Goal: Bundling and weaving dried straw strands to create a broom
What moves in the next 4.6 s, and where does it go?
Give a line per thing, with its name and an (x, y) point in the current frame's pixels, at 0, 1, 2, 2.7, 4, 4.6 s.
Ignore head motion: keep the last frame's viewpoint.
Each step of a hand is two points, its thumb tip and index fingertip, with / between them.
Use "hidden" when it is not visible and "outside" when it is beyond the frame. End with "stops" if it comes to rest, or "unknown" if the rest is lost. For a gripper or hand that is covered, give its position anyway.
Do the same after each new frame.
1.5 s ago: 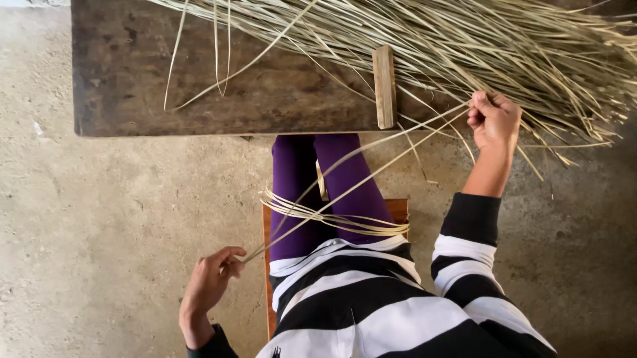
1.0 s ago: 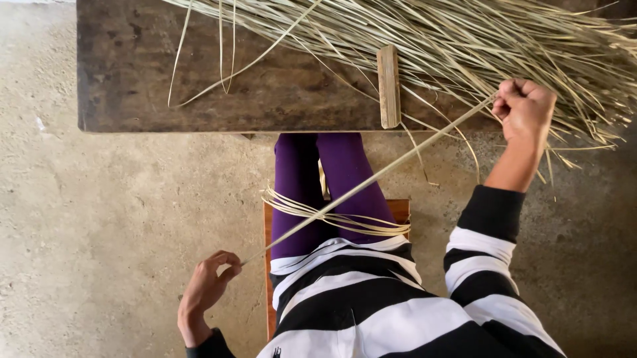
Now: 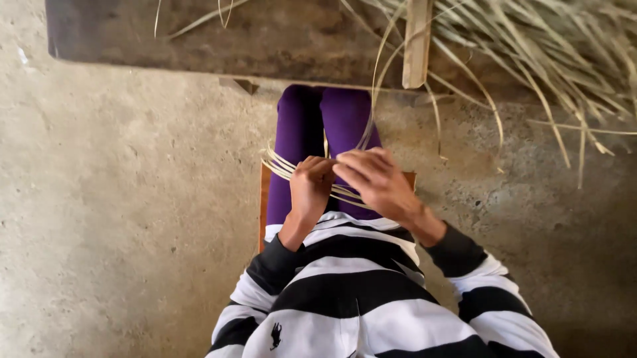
split straw strand: (377, 80) (393, 113) outside outside outside outside
split straw strand: (225, 10) hidden outside outside outside outside
split straw strand: (157, 16) (157, 16) (157, 16) (157, 16) (157, 16) outside
left hand: (340, 169)/(342, 167) (333, 181)/(328, 182) (239, 23)/(217, 16) (302, 114)/(306, 104) (281, 29)/(289, 46) (208, 56)/(189, 41)
right hand: (360, 170)/(338, 168) (346, 179)/(344, 181) (325, 110)/(324, 112) (302, 88)/(302, 86) outside (304, 37)/(298, 28)

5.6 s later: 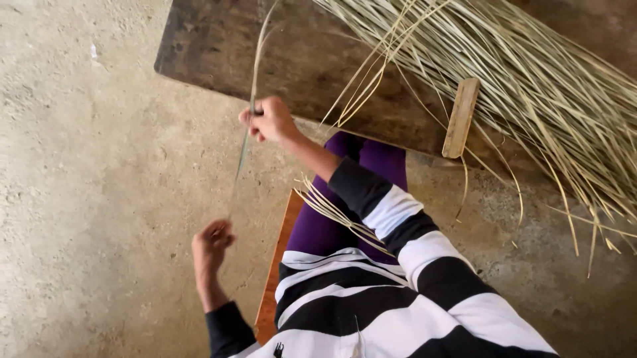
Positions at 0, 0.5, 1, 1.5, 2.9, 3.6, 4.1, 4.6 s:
split straw strand: (249, 124) (318, 60) (378, 27) (347, 32) stops
long dried straw strand: hidden hidden hidden hidden hidden hidden (496, 189) (554, 248)
left hand: (231, 231)/(229, 223) (247, 146)/(245, 140) (334, 83)/(341, 81) (389, 101)/(392, 88) (408, 185)/(418, 184) (438, 167)/(449, 157) (465, 156)/(471, 132) (459, 153)/(468, 120)
right hand: (240, 116)/(243, 120) (369, 2)/(366, 13) (582, 33)/(587, 5) (504, 79)/(510, 73) (554, 164)/(560, 152) (547, 189)/(547, 185) (492, 187)/(495, 186) (510, 209)/(511, 210)

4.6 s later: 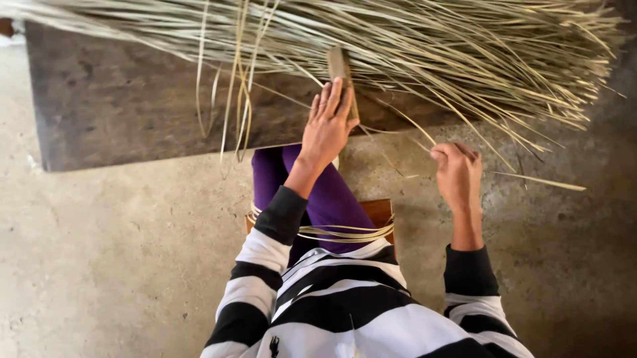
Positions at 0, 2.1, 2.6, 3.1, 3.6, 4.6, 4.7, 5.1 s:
flat wooden scraper block: (342, 84) (342, 84) (348, 101) (405, 107) (287, 207) (343, 117) (362, 111) (288, 176)
long dried straw strand: (483, 172) (367, 124) (291, 67) (293, 65) (324, 98) (312, 161) (310, 161) (364, 169)
left hand: (360, 121)/(350, 89) (348, 153)/(356, 150) (313, 173)/(316, 153) (305, 186)/(313, 167) (279, 218)/(282, 224) (200, 252)/(215, 253) (166, 275)/(165, 280) (273, 213)/(276, 182)

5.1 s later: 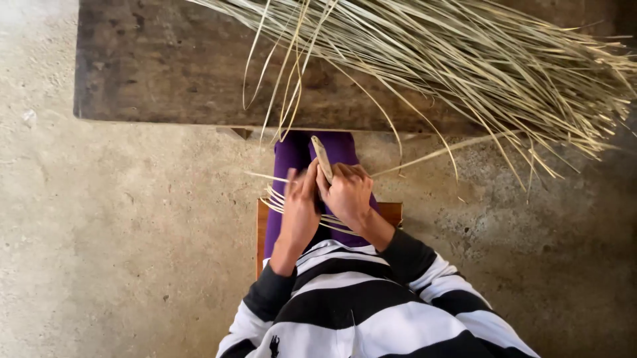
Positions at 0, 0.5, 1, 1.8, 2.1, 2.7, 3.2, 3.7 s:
flat wooden scraper block: (323, 162) (390, 138) (356, 165) (512, 161) (413, 183) (470, 173) (442, 184) (364, 183)
long dried straw strand: (403, 165) (357, 174) (410, 176) (359, 195) (336, 206) (361, 180) (393, 201) (426, 163)
left hand: (304, 196)/(314, 165) (298, 218)/(298, 213) (346, 199)/(342, 198) (167, 222)/(157, 218) (315, 174)/(321, 174) (259, 170)/(264, 164) (374, 209)/(382, 207) (348, 206)/(345, 211)
right hand: (320, 167)/(333, 179) (375, 143)/(383, 158) (351, 165)/(359, 179) (501, 161)/(521, 154) (404, 185)/(399, 186) (438, 181)/(442, 194) (416, 190)/(441, 198) (350, 189)/(359, 195)

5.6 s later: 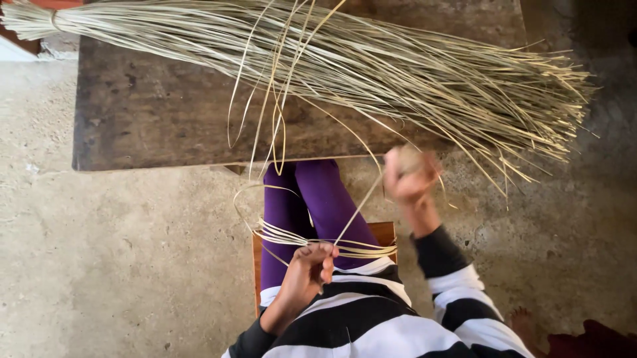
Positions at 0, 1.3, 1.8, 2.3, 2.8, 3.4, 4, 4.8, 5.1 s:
flat wooden scraper block: (407, 165) (369, 104) stops
long dried straw strand: (358, 209) (324, 195) (311, 215) (324, 207) (355, 223) (401, 200) (368, 199) (396, 205) (362, 217)
left hand: (330, 249)/(335, 254) (322, 210)/(315, 207) (305, 210)/(302, 200) (329, 244)/(336, 238) (332, 268)/(333, 273) (289, 282)/(292, 285) (338, 244)/(344, 243) (327, 251)/(334, 224) (332, 249)/(340, 251)
right hand: (401, 155)/(422, 162) (320, 247)/(315, 243) (330, 247)/(325, 247) (335, 224)/(334, 223) (360, 207)/(357, 209) (497, 125)/(493, 128) (372, 228)/(368, 220) (349, 221)/(352, 222) (335, 237)/(335, 239)

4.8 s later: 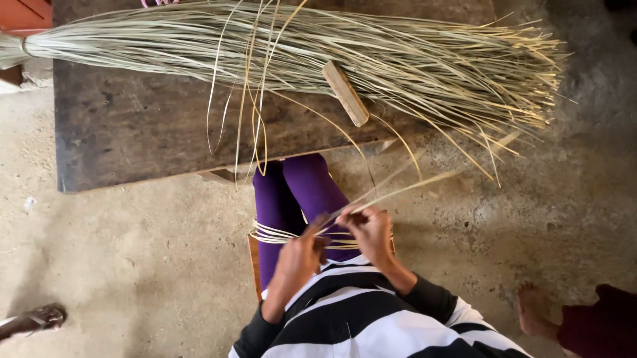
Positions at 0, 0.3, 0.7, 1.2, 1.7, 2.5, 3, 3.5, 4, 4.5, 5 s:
long dried straw strand: (383, 192) (352, 207) (347, 215) (384, 200) (387, 198) (387, 168) (385, 174) (252, 104) (305, 145) (322, 158) (311, 156)
left hand: (320, 245)/(323, 217) (324, 242)/(332, 243) (323, 269)/(323, 277) (285, 279)/(290, 285) (274, 304)/(279, 308) (276, 269)/(279, 268) (269, 273)/(272, 265) (255, 170)/(241, 161) (302, 220)/(299, 215) (317, 244)/(318, 239) (316, 231)/(325, 229)
right hand: (338, 213)/(342, 213) (328, 230)/(329, 233) (327, 240)/(326, 243) (447, 147)/(445, 147) (470, 114)/(471, 115) (497, 77)/(497, 78) (493, 79)/(494, 80) unknown

